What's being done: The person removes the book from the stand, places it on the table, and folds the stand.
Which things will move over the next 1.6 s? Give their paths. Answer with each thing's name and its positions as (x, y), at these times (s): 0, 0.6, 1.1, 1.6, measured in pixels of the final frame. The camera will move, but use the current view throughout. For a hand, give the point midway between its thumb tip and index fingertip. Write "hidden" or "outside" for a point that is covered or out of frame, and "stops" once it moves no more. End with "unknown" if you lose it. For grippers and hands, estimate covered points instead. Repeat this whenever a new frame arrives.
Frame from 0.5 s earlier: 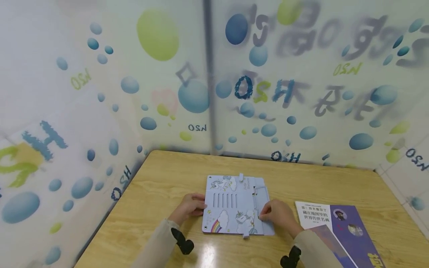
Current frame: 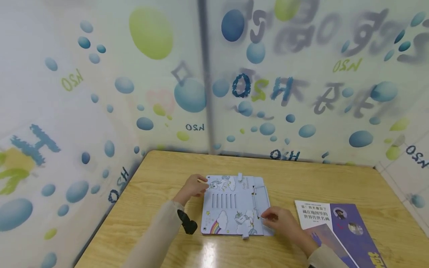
left hand: (205, 184) (234, 175) (237, 176) (237, 176)
right hand: (258, 220) (246, 243) (244, 240) (245, 237)

